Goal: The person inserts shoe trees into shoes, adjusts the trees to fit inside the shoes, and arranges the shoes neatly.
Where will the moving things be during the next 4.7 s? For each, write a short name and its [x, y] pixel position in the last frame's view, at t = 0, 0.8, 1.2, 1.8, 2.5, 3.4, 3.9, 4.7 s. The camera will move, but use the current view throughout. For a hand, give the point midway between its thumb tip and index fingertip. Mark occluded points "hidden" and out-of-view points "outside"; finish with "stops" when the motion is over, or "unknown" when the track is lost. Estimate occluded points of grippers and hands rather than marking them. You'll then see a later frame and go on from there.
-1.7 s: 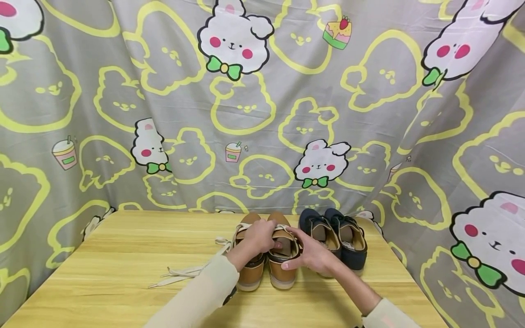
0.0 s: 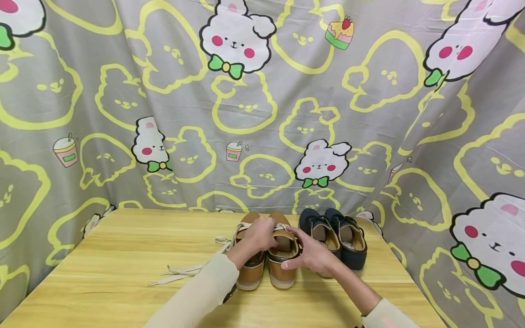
tan leather shoe with cream laces: [251, 270] [251, 270] [251, 270] [251, 270] [251, 270] [251, 270] [252, 257] [256, 254]
left hand: [277, 239] [275, 238] [275, 238] [262, 230] [216, 226] [229, 236] [241, 242] [245, 245]
right hand: [285, 246] [285, 246] [285, 245] [286, 246] [298, 240] [296, 235] [294, 242] [293, 246]

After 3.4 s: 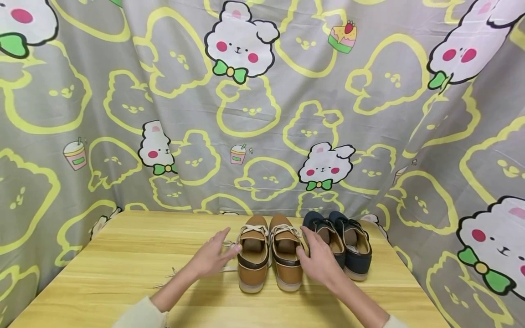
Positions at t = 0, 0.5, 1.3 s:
left hand: [233, 238] [245, 244] [249, 247]
right hand: [300, 237] [297, 245] [296, 249]

